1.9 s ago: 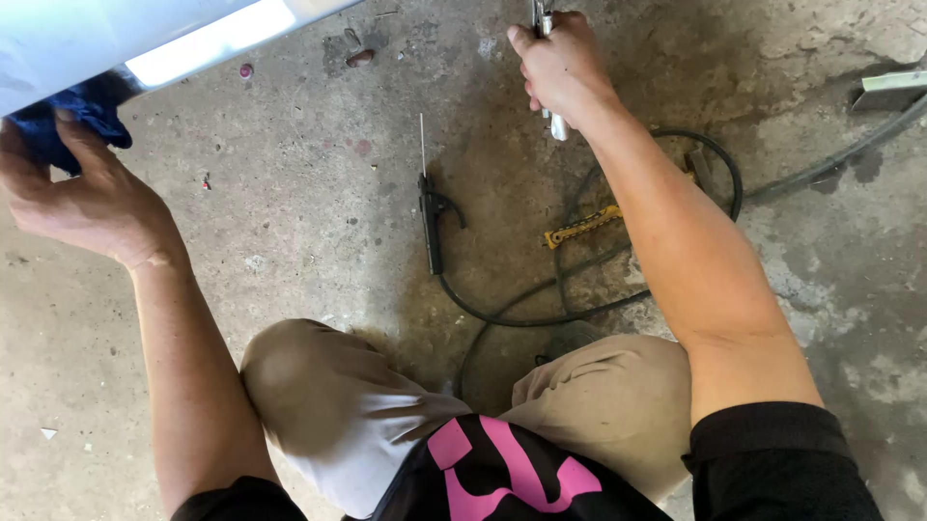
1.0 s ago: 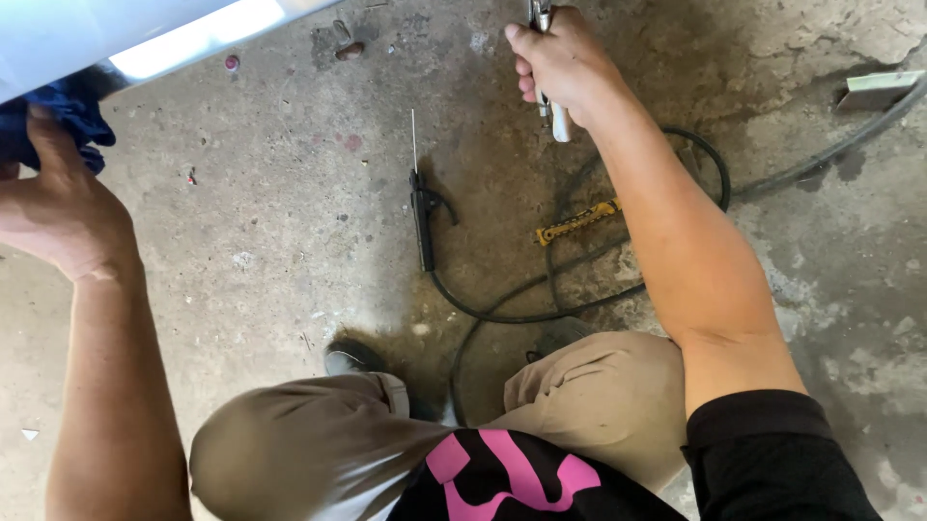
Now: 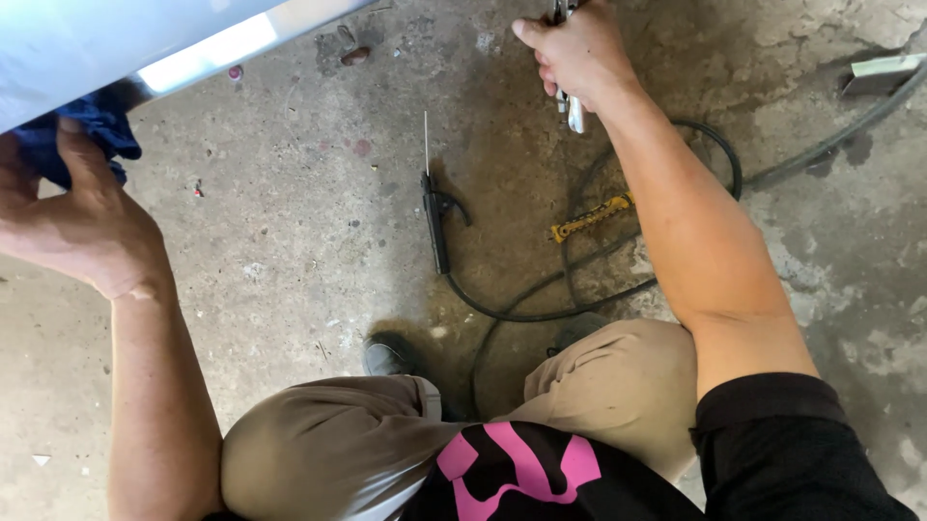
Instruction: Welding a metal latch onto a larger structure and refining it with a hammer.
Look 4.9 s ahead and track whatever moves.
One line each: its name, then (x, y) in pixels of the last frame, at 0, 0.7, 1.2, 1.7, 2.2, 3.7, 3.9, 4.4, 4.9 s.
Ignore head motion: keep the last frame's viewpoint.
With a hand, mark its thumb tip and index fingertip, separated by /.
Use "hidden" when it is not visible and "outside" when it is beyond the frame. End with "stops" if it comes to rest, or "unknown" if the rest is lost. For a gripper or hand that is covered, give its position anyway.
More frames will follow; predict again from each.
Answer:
blue cloth rag: (84, 133) (97, 126) outside (315, 109) (565, 299) (527, 239) stops
welding electrode holder with cable: (436, 220) (436, 220) (451, 200) (678, 160) (696, 210) (583, 144) (582, 142) (582, 137) (585, 134)
left hand: (69, 130)/(58, 136) (95, 122)/(39, 101) outside (289, 121)/(289, 86) (629, 254)/(615, 219) (543, 171)/(529, 183) (540, 169)/(527, 181) stops
right hand: (518, 26)/(541, 41) (525, 175)/(536, 170) (430, 248)/(437, 222) (633, 186)/(684, 174) (661, 249)/(659, 226) (561, 174)/(566, 164) (560, 173)/(565, 164) (560, 171)/(564, 157) (563, 168)/(569, 154)

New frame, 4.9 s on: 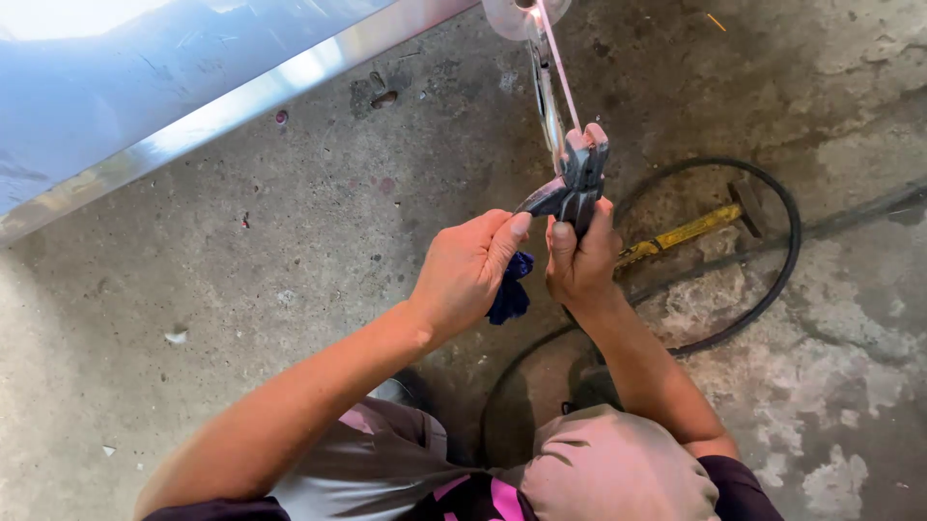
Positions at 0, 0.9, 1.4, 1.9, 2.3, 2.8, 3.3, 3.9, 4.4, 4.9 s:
blue cloth rag: (510, 292) (488, 313) (479, 303) (479, 301) (480, 299) (524, 309) (530, 283) (530, 274) (527, 269) (514, 271)
welding electrode holder with cable: (579, 188) (556, 225) (537, 204) (536, 200) (537, 198) (622, 211) (615, 178) (614, 165) (609, 158) (693, 200)
left hand: (521, 220)/(522, 236) (508, 246)/(495, 268) (493, 229)/(482, 254) (492, 226)/(486, 251) (491, 224)/(489, 251) (548, 246)/(541, 245) (541, 213)/(537, 204) (537, 202)/(534, 197) (534, 195)/(539, 195) (528, 193)/(521, 204)
right hand: (559, 222)/(571, 205) (545, 248)/(564, 222) (535, 231)/(554, 204) (533, 229)/(553, 199) (533, 227)/(553, 196) (590, 237)/(599, 225) (585, 203)/(602, 188) (582, 193)/(600, 169) (579, 190)/(596, 165) (648, 217)/(649, 203)

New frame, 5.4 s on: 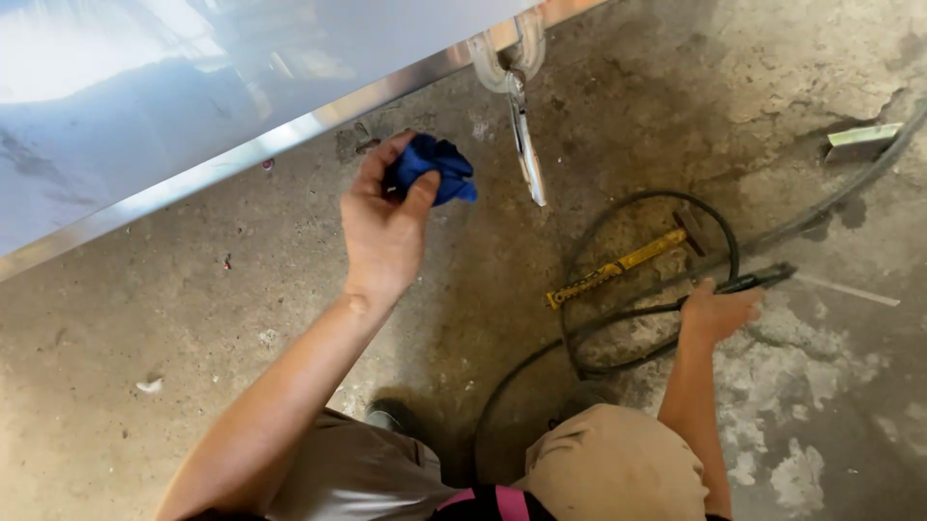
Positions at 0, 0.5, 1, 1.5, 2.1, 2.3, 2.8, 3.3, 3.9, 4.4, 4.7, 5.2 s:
blue cloth rag: (432, 168) (481, 241) (508, 234) (524, 230) (430, 170) (486, 74) (477, 42) (472, 54) (467, 47) (495, 39) (419, 76) (525, 19)
locking clamp pliers: (520, 116) (520, 116) (503, 119) (515, 114) (511, 118) (517, 177) (511, 147) hidden hidden (444, 112) (461, 114) (459, 113)
welding electrode holder with cable: (746, 282) (718, 270) stops
left hand: (428, 176)/(421, 140) (511, 197)/(510, 191) (528, 200)/(527, 198) (537, 197)/(536, 190) (423, 170)/(438, 139) (490, 156)/(526, 107) (484, 96)/(484, 48) (491, 111)/(480, 87) (485, 98)/(474, 66) (561, 62)/(539, 38) (415, 102)/(413, 74) (582, 54)/(560, 35)
right hand: (718, 274)/(774, 283) (548, 160)/(564, 158) (492, 132)/(518, 150) (508, 147)/(532, 161) (510, 165)/(496, 129) (498, 160)/(505, 103) (499, 170)/(501, 122) (488, 142)/(488, 130) (471, 70)/(484, 51) (456, 111)/(465, 94) (455, 130)/(459, 120) (450, 129)/(454, 115)

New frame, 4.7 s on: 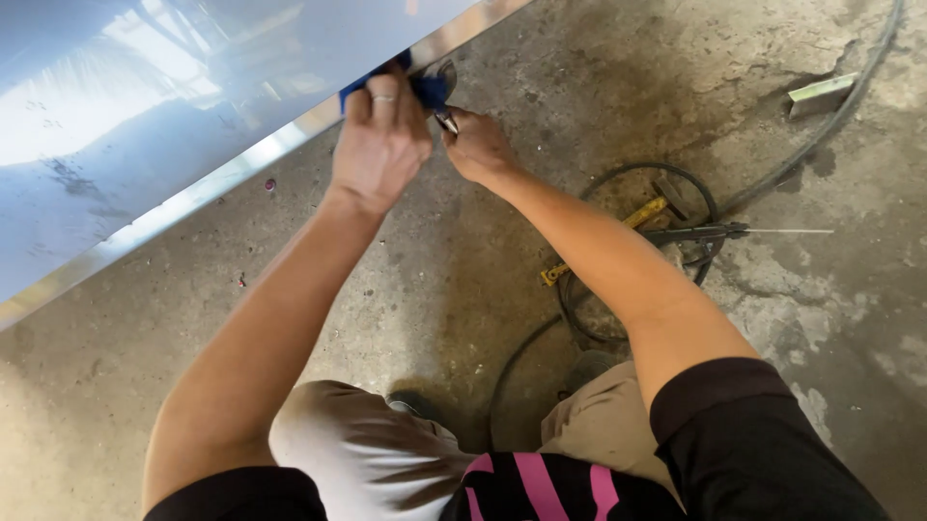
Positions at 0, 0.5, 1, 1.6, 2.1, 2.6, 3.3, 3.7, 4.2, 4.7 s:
blue cloth rag: (403, 84) (492, 22) (363, 138) (130, 271) outside outside outside outside outside outside
locking clamp pliers: (446, 116) (449, 113) (435, 147) (378, 169) (256, 277) (130, 325) (48, 367) outside outside outside
left hand: (402, 108)/(398, 83) (547, 47)/(525, 32) (328, 163)/(319, 143) (128, 290)/(105, 265) outside outside outside outside outside outside
right hand: (443, 132)/(445, 123) (438, 132)/(441, 118) (427, 159)/(436, 155) (378, 191)/(365, 181) (243, 291)/(252, 283) (141, 345)/(139, 317) (57, 389)/(60, 349) outside outside outside

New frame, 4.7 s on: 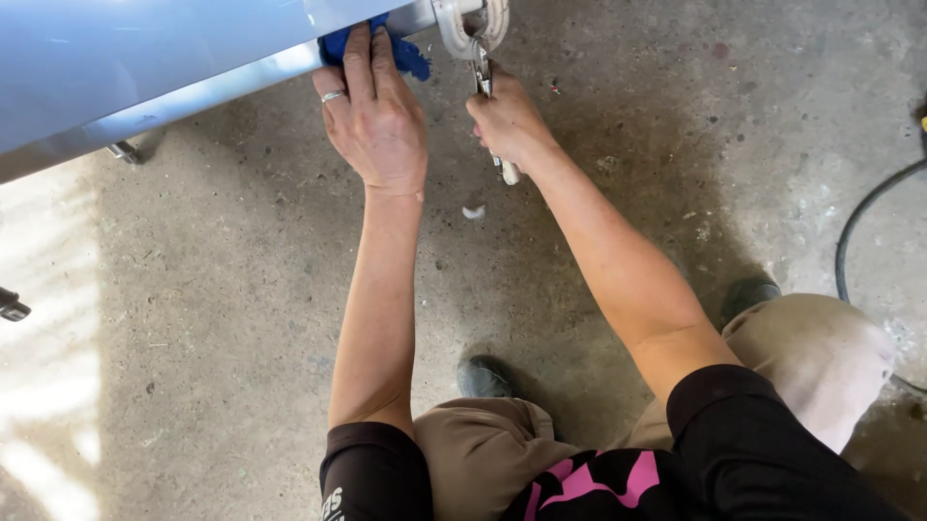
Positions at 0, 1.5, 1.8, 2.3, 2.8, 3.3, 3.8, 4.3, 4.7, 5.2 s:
blue cloth rag: (388, 48) (319, 120) (335, 101) (356, 91) (359, 91) (360, 90) (352, 88) (437, 165) (521, 219) (528, 208)
locking clamp pliers: (482, 75) (360, 113) (422, 88) (487, 65) (491, 60) (490, 66) (510, 55) (507, 60) (495, 58) (507, 67)
left hand: (381, 63)/(373, 31) (249, 55)/(261, 50) (264, 51)/(282, 53) (294, 45)/(305, 60) (293, 46)/(308, 50) (294, 39)/(320, 51) (284, 34)/(310, 33) (451, 110)/(436, 99) (556, 178)/(539, 163) (540, 164)/(531, 150)
right hand: (475, 100)/(466, 78) (361, 127)/(362, 100) (411, 113)/(411, 90) (474, 90)/(471, 63) (465, 72)/(470, 96) (467, 68)/(467, 70) (488, 62)/(490, 70) (481, 68)/(485, 78) (470, 70)/(478, 86) (486, 116)/(493, 108)

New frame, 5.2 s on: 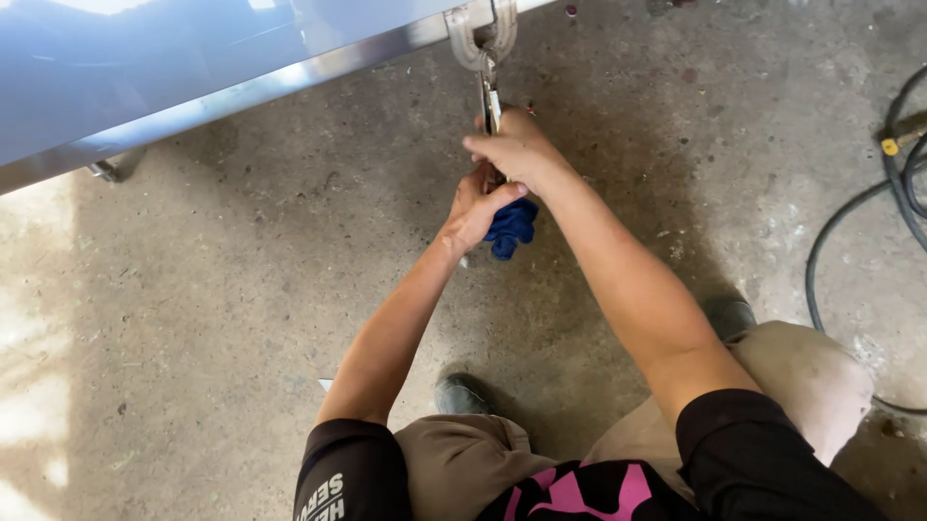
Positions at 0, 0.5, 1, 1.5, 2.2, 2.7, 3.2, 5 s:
blue cloth rag: (511, 226) (518, 220) (517, 217) (520, 208) (451, 215) (436, 232) (437, 222) (483, 194)
locking clamp pliers: (490, 90) (495, 90) (498, 85) (505, 78) (414, 88) (401, 120) (402, 104) (491, 42)
left hand: (522, 183)/(514, 169) (527, 180)/(520, 177) (522, 178)/(519, 183) (525, 171)/(521, 176) (452, 165)/(442, 178) (437, 163)/(413, 190) (442, 170)/(428, 183) (523, 140)/(503, 144)
right hand: (470, 137)/(477, 129) (480, 108)/(484, 127) (475, 97)/(487, 127) (480, 90)/(491, 121) (879, 179)/(894, 180) (894, 147)/outside (796, 249)/(808, 251) unknown

